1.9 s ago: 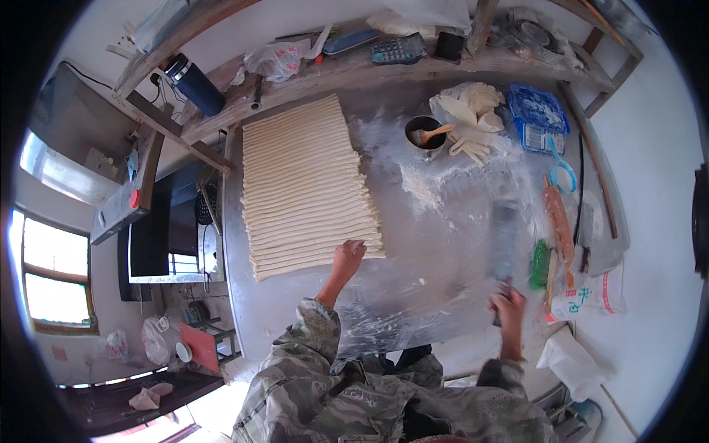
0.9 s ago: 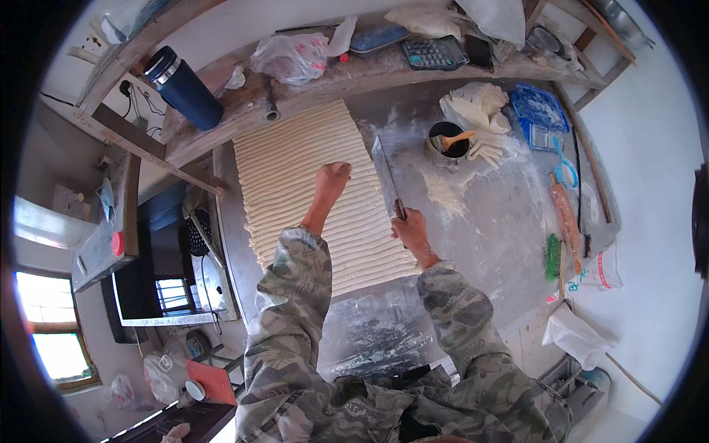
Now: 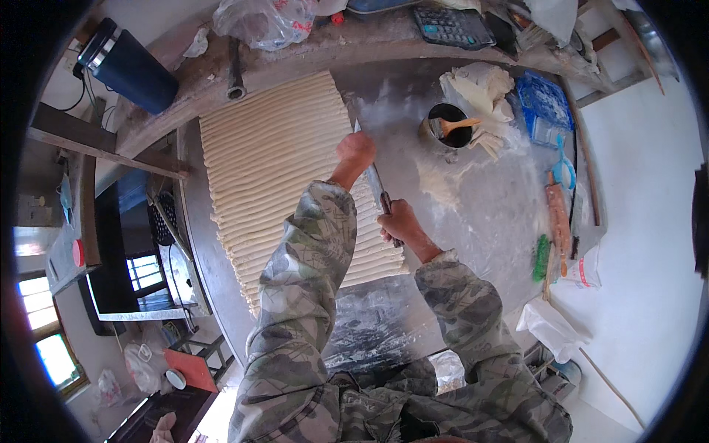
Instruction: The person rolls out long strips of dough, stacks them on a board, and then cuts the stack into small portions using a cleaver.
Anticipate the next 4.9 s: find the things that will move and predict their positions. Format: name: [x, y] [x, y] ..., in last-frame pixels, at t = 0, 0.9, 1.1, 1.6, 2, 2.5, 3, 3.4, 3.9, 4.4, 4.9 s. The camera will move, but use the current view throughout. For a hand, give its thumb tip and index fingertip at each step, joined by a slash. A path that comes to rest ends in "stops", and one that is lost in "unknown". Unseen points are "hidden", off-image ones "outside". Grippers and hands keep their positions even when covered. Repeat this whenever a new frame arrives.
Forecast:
cleaver with dark wooden handle: [373, 181] [396, 163] [399, 203] [390, 231] [400, 241] [395, 231] [409, 235] [403, 258] [395, 249] [412, 248] [251, 251]
small dough trimmings: hidden [381, 166] [401, 207] stops
left hand: [370, 142]/[367, 148] [375, 251]/[367, 233] [373, 244]/[366, 232] [371, 205]/[368, 212] [391, 195]/[383, 206] [389, 203]/[385, 214] [384, 273]/[383, 250] [386, 269]/[384, 249] [383, 265]/[384, 249] [292, 294]/[287, 278] [249, 294]/[237, 279]
right hand: [384, 219]/[387, 224] [403, 214]/[403, 219] [413, 256]/[415, 259] [405, 279]/[407, 282] [405, 278]/[408, 284] [399, 274]/[399, 283] [414, 286]/[413, 282] [407, 297]/[408, 302] [402, 292]/[404, 296] [404, 291]/[404, 291] [271, 295]/[273, 293]

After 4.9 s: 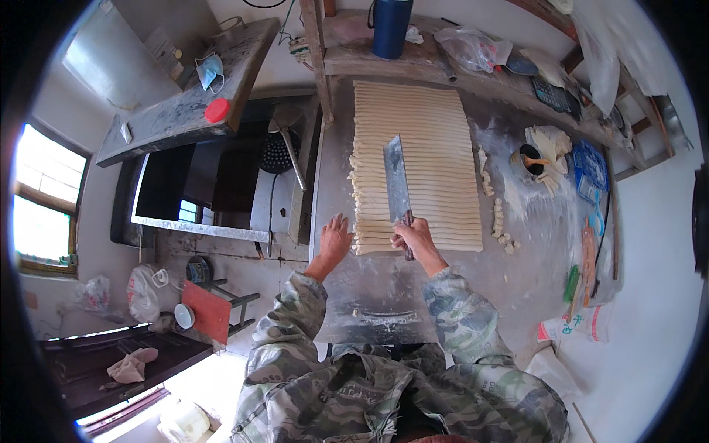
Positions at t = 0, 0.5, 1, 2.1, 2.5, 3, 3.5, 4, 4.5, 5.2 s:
cleaver with dark wooden handle: [398, 186] [372, 153] [374, 157] [358, 149] [363, 161] [371, 195] [371, 204] [364, 196] [368, 234] [369, 214]
pile of small dough trimmings: hidden hidden hidden [352, 178] [339, 166] [344, 191] [344, 191] [344, 191] [344, 191] [348, 179]
left hand: [353, 235]/[348, 217] [355, 152]/[352, 154] [378, 135]/[376, 138] [353, 145]/[351, 144] [339, 169]/[337, 164] [351, 175]/[351, 179] [375, 174]/[370, 187] [370, 168]/[364, 182] [372, 202]/[367, 218] [350, 151]/[338, 139]
right hand: [399, 226]/[398, 227] [374, 189]/[373, 191] [372, 187]/[373, 191] [359, 188]/[358, 192] [367, 201]/[367, 205] [377, 233]/[376, 235] [368, 237]/[369, 244] [362, 229]/[361, 234] [368, 267]/[370, 274] [363, 256]/[364, 265]

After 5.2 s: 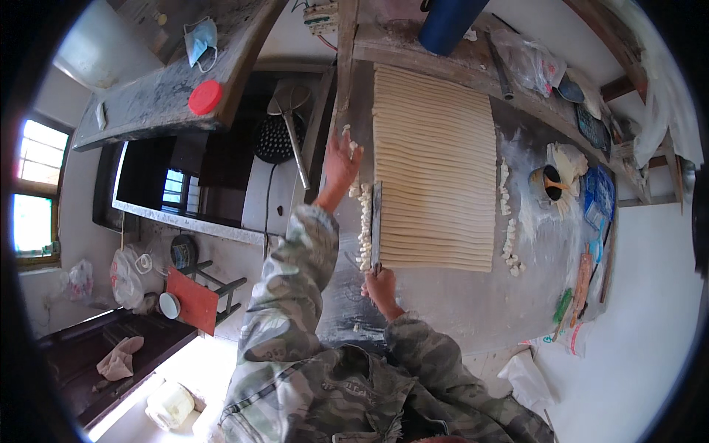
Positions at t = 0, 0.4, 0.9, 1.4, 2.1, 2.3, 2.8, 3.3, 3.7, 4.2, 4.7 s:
cleaver with dark wooden handle: [377, 227] [376, 222] [377, 228] [373, 237] [384, 288] [398, 298] [483, 300] [542, 277] stops
pile of small dough trimmings: [361, 194] [365, 206] [364, 231] [360, 260] [377, 307] [395, 317] [480, 323] [502, 315] [502, 308] [501, 306] [506, 309]
small dough trimmings: [510, 221] [510, 221] [510, 221] [510, 221] [510, 221] [510, 221] [510, 221] [510, 221] [510, 221] [495, 231] [505, 290]
left hand: [359, 151]/[346, 134] [364, 172]/[364, 155] [365, 194]/[366, 175] [360, 222]/[363, 207] [373, 295]/[359, 272] [389, 305]/[374, 286] [462, 308]/[459, 290] [485, 296]/[483, 278] stops
right hand: [365, 271]/[365, 279] [364, 266]/[363, 270] [365, 273]/[365, 278] [367, 281]/[367, 284] [412, 315]/[411, 314] [430, 318]/[430, 318] [504, 320]/[502, 319] [538, 304]/[534, 303] [526, 224]/[529, 212] [486, 199]/[486, 192] [507, 269]/[506, 261]

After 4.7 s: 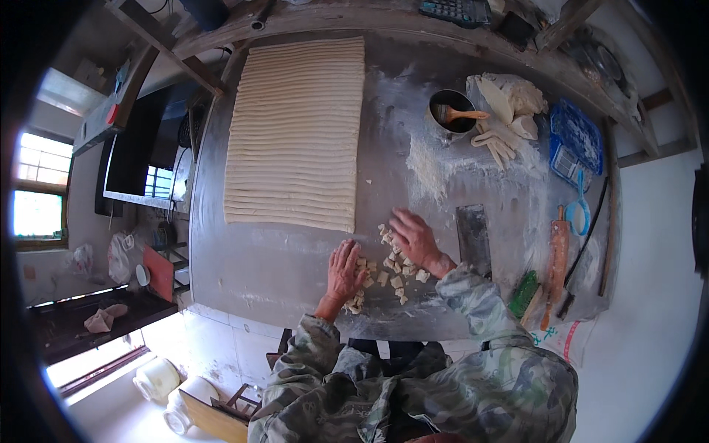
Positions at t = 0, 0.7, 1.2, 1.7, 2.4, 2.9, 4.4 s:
pile of small dough trimmings: [360, 282] [354, 275] [372, 274] [382, 271] [380, 278] [383, 281] [382, 275]
small dough trimmings: [399, 264] [401, 261] [389, 285] [391, 271] hidden hidden hidden
left hand: [365, 272]/[355, 245] [359, 315]/[338, 279] [379, 291]/[362, 249] [373, 301]/[369, 258] [382, 285]/[376, 252] [391, 285]/[383, 252] [541, 235]/[532, 228]
right hand: [392, 234]/[390, 221] [418, 245]/[422, 226] [373, 264]/[370, 248] [395, 276]/[403, 253] [378, 263]/[377, 250] [384, 255]/[384, 242] [536, 307]/[547, 300]

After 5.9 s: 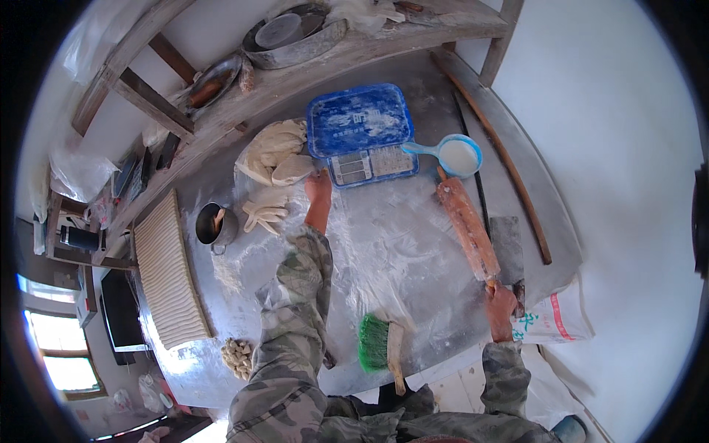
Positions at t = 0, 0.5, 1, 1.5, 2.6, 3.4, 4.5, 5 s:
blue digital scale: [371, 162] [384, 163] [374, 227] [377, 258] stops
blue plastic scale tray: [359, 121] [369, 120] [354, 175] [349, 208] [361, 185] [369, 209] stops
left hand: [331, 168]/[328, 171] [335, 151]/[335, 153] [333, 223]/[337, 225] [308, 234]/[313, 227] [302, 191]/[306, 202] [316, 236]/[324, 243] [276, 375]/[238, 367] [269, 362]/[235, 349]
right hand: [491, 289]/[498, 288] [494, 289]/[501, 286] [494, 285]/[500, 284] [431, 234]/[435, 219] [425, 157]/[426, 166] [433, 216]/[436, 203] [312, 344]/[310, 330] [237, 348]/[230, 339]

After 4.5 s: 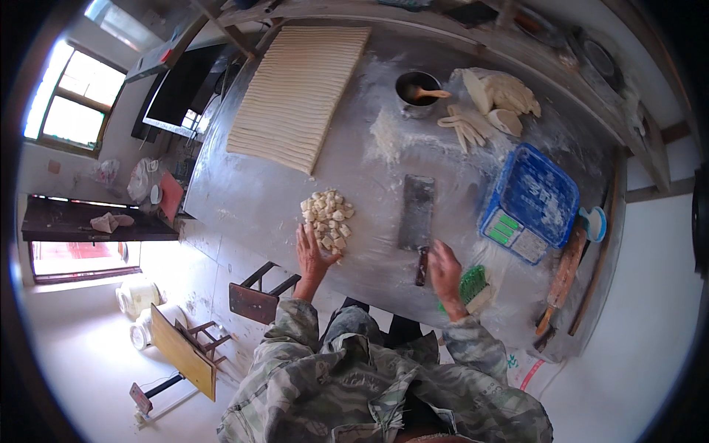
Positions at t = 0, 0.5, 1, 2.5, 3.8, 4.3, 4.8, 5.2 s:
bunch of short dough strips: [464, 128] [464, 128] [464, 128] [464, 128] [464, 128] [459, 124] [467, 152] [556, 187]
pile of small dough trimmings: [328, 219] [325, 216] [329, 211] [535, 198] stops
left hand: [338, 255]/[310, 223] [342, 238]/[318, 202] [334, 207]/[323, 193] [453, 259]/[457, 252] [356, 242]/[355, 222] [360, 230]/[359, 219] [368, 206]/[368, 207] [521, 168]/[518, 164]
right hand: [431, 256]/[435, 242] [325, 204]/[324, 191] [327, 193]/[327, 192] [521, 271]/[523, 267] [364, 219]/[366, 207] [458, 133]/[469, 118] [466, 148]/[467, 144] [560, 201]/[560, 191]

